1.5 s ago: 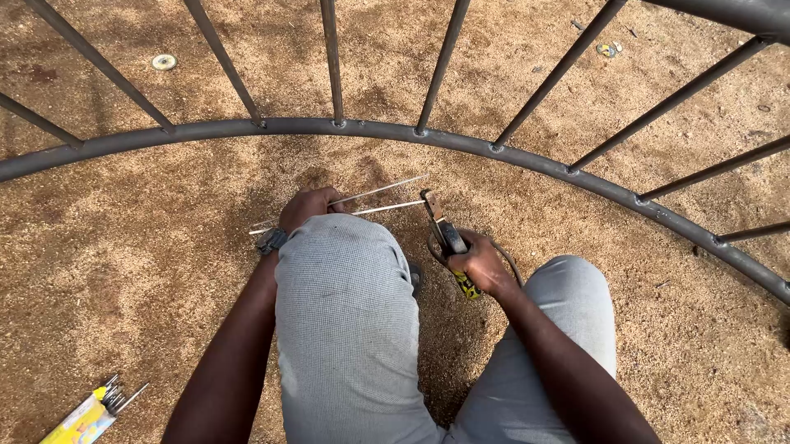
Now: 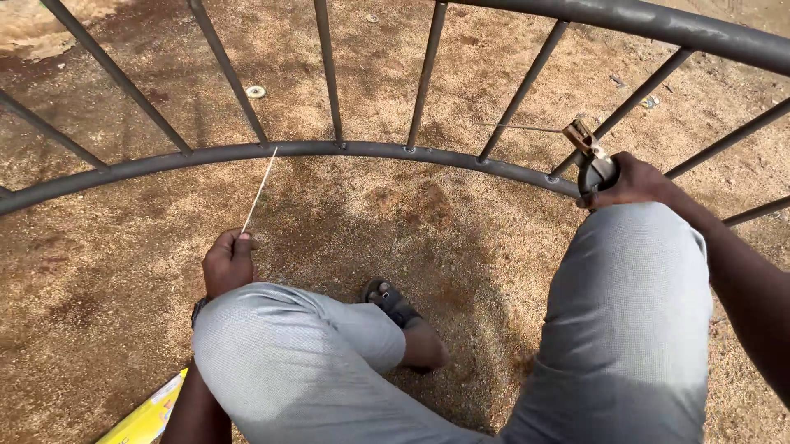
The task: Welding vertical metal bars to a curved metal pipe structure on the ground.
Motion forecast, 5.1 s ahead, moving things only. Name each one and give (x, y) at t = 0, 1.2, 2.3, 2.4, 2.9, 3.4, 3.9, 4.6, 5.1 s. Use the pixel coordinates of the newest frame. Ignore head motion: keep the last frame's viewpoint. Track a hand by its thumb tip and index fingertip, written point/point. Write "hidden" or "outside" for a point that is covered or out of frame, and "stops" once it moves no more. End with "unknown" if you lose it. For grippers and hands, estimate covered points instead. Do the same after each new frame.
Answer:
black and yellow electrode holder with cable: (594, 163) hidden (473, 256) (466, 264) (452, 259) (460, 262) (479, 265) (448, 270) (460, 257)
thin grey welding electrode: (521, 127) hidden (427, 196) (425, 201) (423, 197) (429, 202) (444, 205) (424, 212) (440, 194)
thin grey welding electrode: (257, 200) hidden outside (105, 381) (241, 207) (303, 244) (319, 265) (342, 271) (341, 268)
left hand: (245, 237)/(253, 239) outside outside (100, 390)/(96, 394) (253, 228)/(246, 226) (292, 267)/(287, 265) (304, 284)/(298, 286) (317, 289)/(317, 291) (316, 286)/(317, 288)
right hand: (583, 209)/(602, 183) (481, 293)/(478, 270) (458, 276)/(471, 260) (450, 282)/(468, 267) (431, 274)/(456, 258) (439, 280)/(458, 266) (483, 256)/(474, 262) (431, 290)/(461, 267) (433, 274)/(463, 257)

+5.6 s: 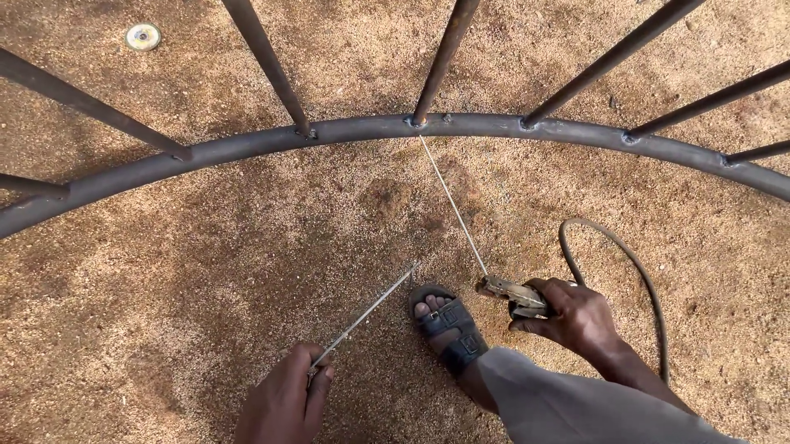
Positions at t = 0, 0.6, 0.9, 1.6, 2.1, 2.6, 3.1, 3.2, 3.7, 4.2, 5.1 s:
black and yellow electrode holder with cable: (520, 297) (517, 293) (517, 292) (519, 293) (516, 295) (520, 291) (520, 290) (520, 288) (522, 292) (519, 288) (506, 307)
thin grey welding electrode: (453, 206) (451, 200) (452, 199) (455, 202) (449, 202) (455, 197) (456, 198) (456, 198) (455, 198) (453, 197) (429, 219)
right hand: (517, 326)/(533, 280) (511, 324)/(526, 278) (512, 322)/(524, 278) (512, 323)/(525, 279) (509, 327)/(523, 279) (513, 322)/(527, 277) (512, 322)/(528, 276) (512, 319)/(527, 275) (513, 325)/(528, 278) (512, 321)/(526, 274) (502, 340)/(509, 294)

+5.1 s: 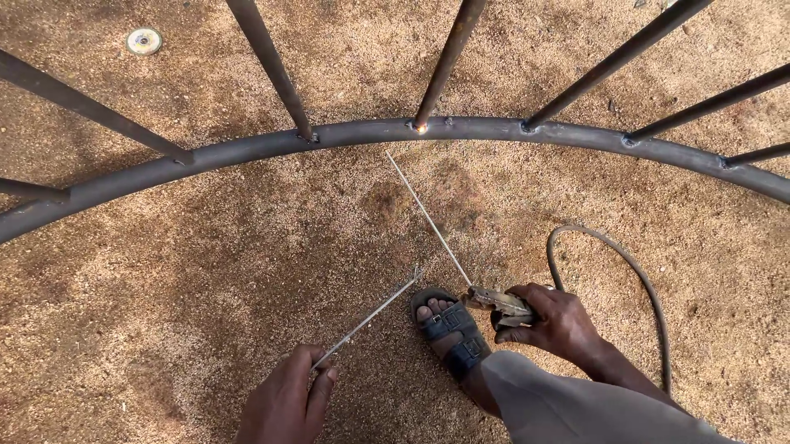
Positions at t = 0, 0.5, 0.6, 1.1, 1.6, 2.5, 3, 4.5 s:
black and yellow electrode holder with cable: (506, 307) (478, 247) (473, 249) (472, 241) stops
thin grey welding electrode: (430, 220) (403, 151) (401, 150) (392, 150) (392, 153) (388, 153) (389, 155) (393, 161)
thin grey welding electrode: (355, 329) (447, 325) (457, 317) (425, 314) (419, 316) (421, 313) stops
left hand: (331, 371)/(325, 367) (401, 347)/(381, 357) (415, 340)/(396, 348) (394, 340)/(386, 346) (392, 342)/(380, 348) (391, 343)/(379, 346) (394, 343)/(382, 349) (394, 350)/(380, 355)
right hand: (501, 341)/(509, 295) (479, 255)/(474, 240) (477, 248)/(465, 245) (453, 269)/(466, 244) (454, 266)/(468, 242) (450, 273)/(465, 243) (450, 280)/(466, 237) (449, 279)/(462, 249)

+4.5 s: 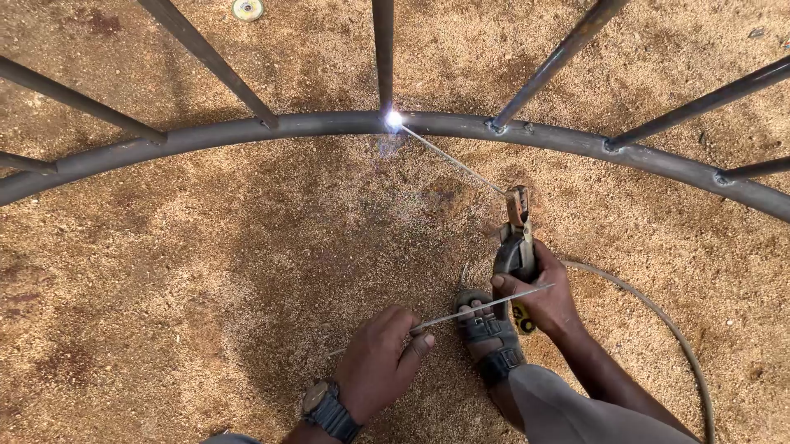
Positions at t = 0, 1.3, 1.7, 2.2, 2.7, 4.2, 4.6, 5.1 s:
black and yellow electrode holder with cable: (516, 252) (459, 251) (470, 251) (466, 257) (458, 256) (499, 272) (498, 270) (492, 275)
thin grey welding electrode: (453, 159) (409, 147) (426, 150) (418, 151) (413, 153) (429, 178) (431, 178) (422, 179)
thin grey welding electrode: (463, 313) (617, 371) (627, 373) (631, 375) (633, 366) (594, 390) stops
left hand: (428, 338)/(414, 341) (602, 391)/(574, 370) (600, 389)/(574, 369) (597, 385)/(573, 363) (594, 376)/(575, 356) (543, 395)/(525, 376) stops
right hand: (492, 282)/(510, 255) (470, 284)/(477, 229) (478, 287)/(487, 230) (476, 293)/(487, 236) (480, 296)/(481, 239) (519, 298)/(503, 246) stops

